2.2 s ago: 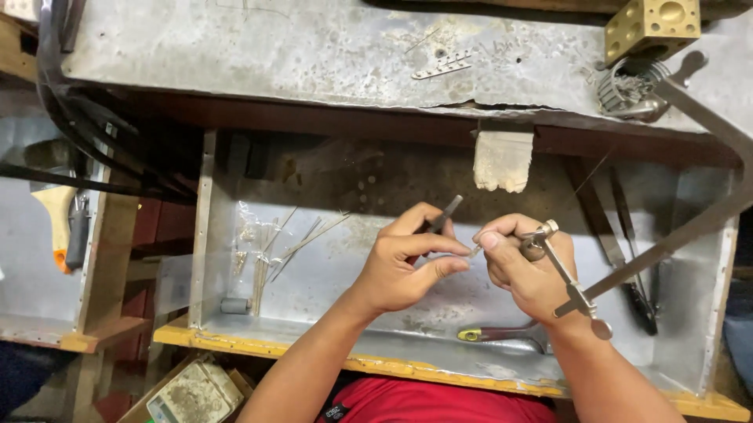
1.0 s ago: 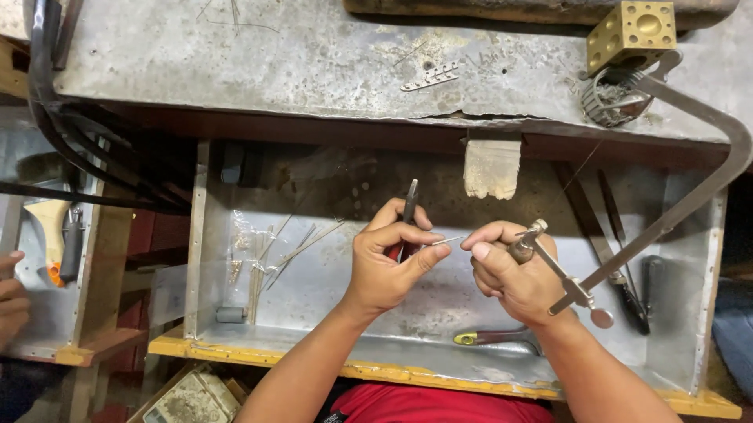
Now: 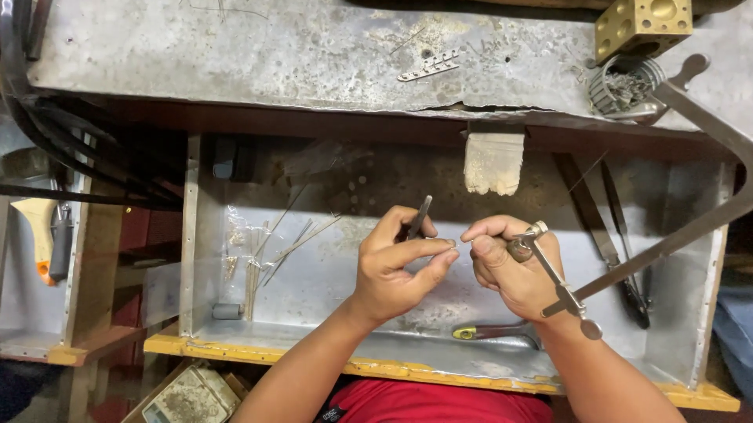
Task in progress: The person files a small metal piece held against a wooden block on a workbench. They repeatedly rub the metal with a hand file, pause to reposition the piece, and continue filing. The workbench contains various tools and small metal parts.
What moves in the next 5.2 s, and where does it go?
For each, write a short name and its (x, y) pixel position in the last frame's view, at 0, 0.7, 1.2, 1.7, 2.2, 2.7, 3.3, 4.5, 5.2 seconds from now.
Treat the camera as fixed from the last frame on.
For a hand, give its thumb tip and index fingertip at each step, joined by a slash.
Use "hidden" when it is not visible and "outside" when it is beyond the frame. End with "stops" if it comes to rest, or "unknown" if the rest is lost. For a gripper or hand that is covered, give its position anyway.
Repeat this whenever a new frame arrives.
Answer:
jeweler's saw with metal frame: (665, 247) (657, 237) (653, 234) (662, 230) (673, 214) (697, 257) (537, 319) (574, 330) (545, 321)
red-handled pliers: (415, 226) (430, 228) (427, 232) (430, 230) (439, 264) hidden hidden hidden (396, 249)
small studded metal strip: (445, 242) (459, 250) (458, 250) (466, 242) (486, 231) (486, 237) (469, 205) (464, 197) (457, 199)
left hand: (451, 250)/(453, 245) (455, 259)/(452, 269) (454, 260)/(451, 270) (458, 257)/(457, 242) (441, 262)/(477, 227) (449, 287)/(486, 228) (442, 261)/(465, 195) (433, 252)/(462, 188) (421, 241)/(458, 193)
right hand: (480, 235)/(466, 235) (479, 234)/(462, 238) (476, 235)/(462, 244) (482, 230)/(472, 233) (498, 215)/(495, 221) (499, 221)/(496, 230) (446, 217)/(476, 237) (449, 214)/(453, 228) (443, 203)/(447, 223)

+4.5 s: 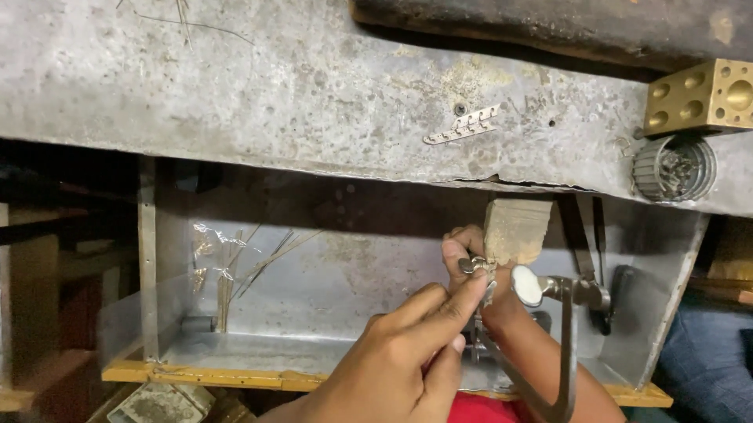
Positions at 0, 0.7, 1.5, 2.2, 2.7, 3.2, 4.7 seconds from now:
jeweler's saw with metal frame: (567, 382) (543, 375) (596, 401) (601, 406) (535, 362) (573, 409) (533, 357)
small studded metal strip: (488, 282) (477, 279) (516, 281) (522, 279) (519, 285) (525, 283) (517, 281)
left hand: (450, 341)/(486, 272) (436, 323)/(479, 270) (476, 327)/(518, 269) (477, 328)/(522, 266) (476, 329)/(526, 267) (473, 329)/(532, 267) (478, 327)/(522, 267)
right hand: (447, 244)/(449, 258) (443, 237)/(444, 256) (479, 238)/(489, 251) (510, 243)/(485, 253) (451, 234)/(478, 245) (522, 225)/(492, 227) (464, 236)/(478, 240)

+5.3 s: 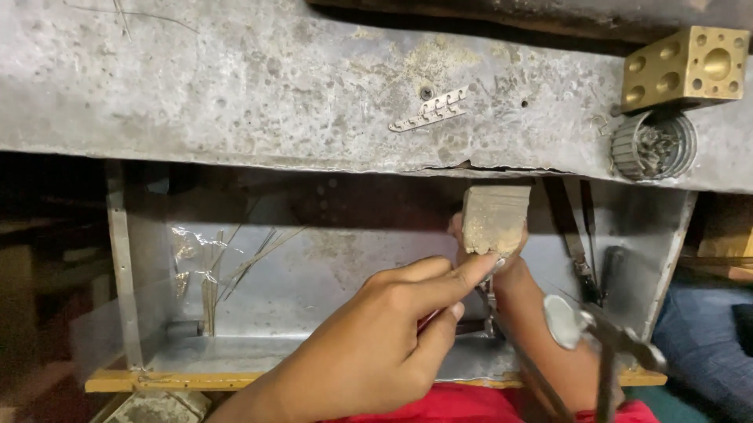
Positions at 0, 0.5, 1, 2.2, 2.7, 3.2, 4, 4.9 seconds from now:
jeweler's saw with metal frame: (605, 394) (549, 357) (546, 349) (551, 346) (549, 346) (546, 358) (612, 396) (538, 338)
red-handled pliers: (431, 316) (435, 319) (443, 328) (454, 329) (455, 354) hidden hidden hidden
left hand: (450, 312)/(504, 252) (455, 315)/(506, 259) (451, 334)/(475, 261) (446, 345)/(466, 262) (468, 329)/(487, 261) (467, 331)/(494, 257) (462, 326)/(492, 258) (461, 324)/(497, 254)
right hand: (455, 214)/(469, 234) (488, 210)/(487, 224) (451, 224)/(478, 242) (451, 219)/(478, 238) (481, 231)/(453, 218) (453, 217)/(469, 233) (504, 223)/(481, 228) (461, 249)/(459, 226)

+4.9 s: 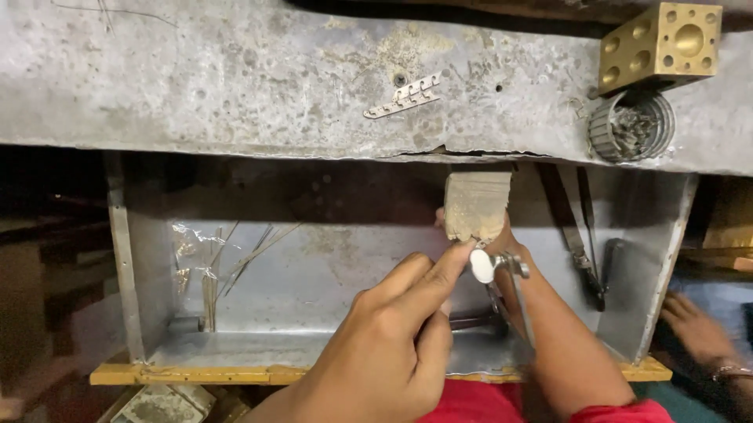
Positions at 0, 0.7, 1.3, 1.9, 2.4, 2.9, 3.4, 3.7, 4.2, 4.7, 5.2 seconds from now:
jeweler's saw with metal frame: (526, 329) (535, 338) (545, 340) (516, 313) (518, 313) (550, 351) (623, 390) (645, 388) (615, 393) (595, 390) (539, 358)
red-handled pliers: hidden hidden hidden hidden hidden hidden (439, 310) (413, 321) (422, 328) (413, 325) (428, 265)
small studded metal strip: hidden (481, 248) (480, 247) hidden hidden (480, 250) (480, 259) (455, 271) (450, 263) (443, 246) (431, 241)
left hand: (436, 310)/(470, 241) (438, 309)/(474, 242) (440, 309)/(473, 239) (441, 308)/(474, 245) (442, 308)/(473, 244) (443, 309)/(472, 244) (432, 321)/(468, 255) (420, 334)/(436, 264) (435, 333)/(438, 274) (426, 320)/(432, 264) (411, 308)/(427, 244)
right hand: (449, 242)/(448, 220) (460, 221)/(444, 214) (453, 225)/(442, 219) (449, 231)/(442, 214) (456, 223)/(442, 215) (445, 247)/(439, 218) (463, 234)/(444, 237) (464, 274)/(468, 253) (463, 266)/(477, 253) (456, 261)/(464, 243) (462, 226)/(428, 230)

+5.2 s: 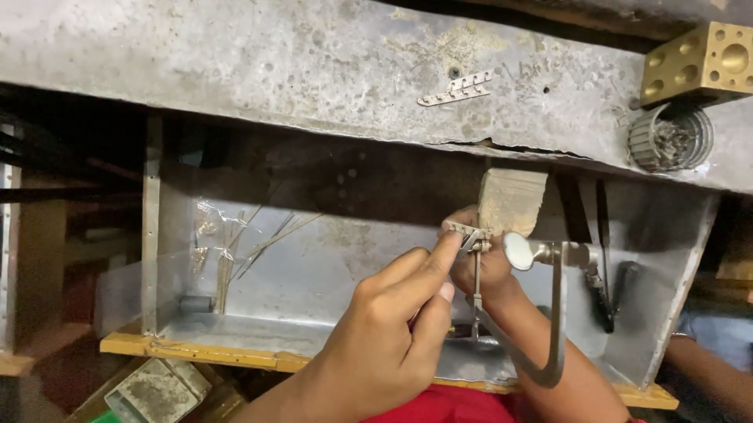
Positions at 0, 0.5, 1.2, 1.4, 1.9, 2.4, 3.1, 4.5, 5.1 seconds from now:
jeweler's saw with metal frame: (552, 364) (588, 374) (608, 392) (607, 392) (564, 373) (585, 395) (549, 368) (562, 398) (524, 342)
right hand: (485, 228)/(448, 231) (450, 227)/(449, 237) (445, 213)/(445, 239) (449, 215)/(440, 229) (442, 212)/(438, 229) (445, 209)/(440, 227) (443, 211)/(434, 228) stops

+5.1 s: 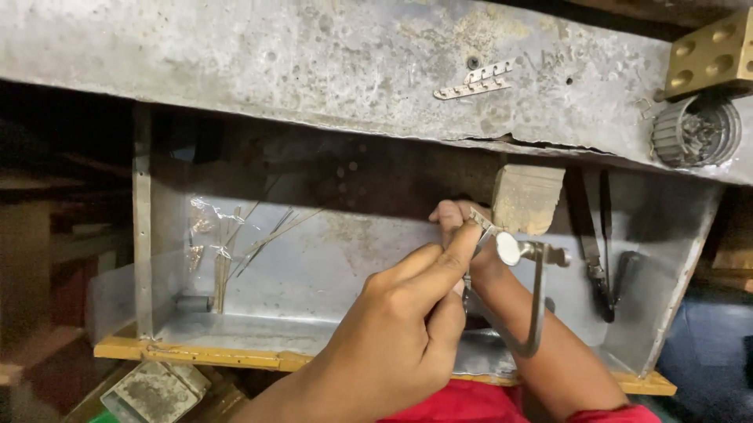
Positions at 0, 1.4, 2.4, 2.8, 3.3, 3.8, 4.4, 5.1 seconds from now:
jeweler's saw with metal frame: (532, 338) (537, 334) (574, 383) (566, 392) (533, 340) (520, 315) (549, 373) (518, 318)

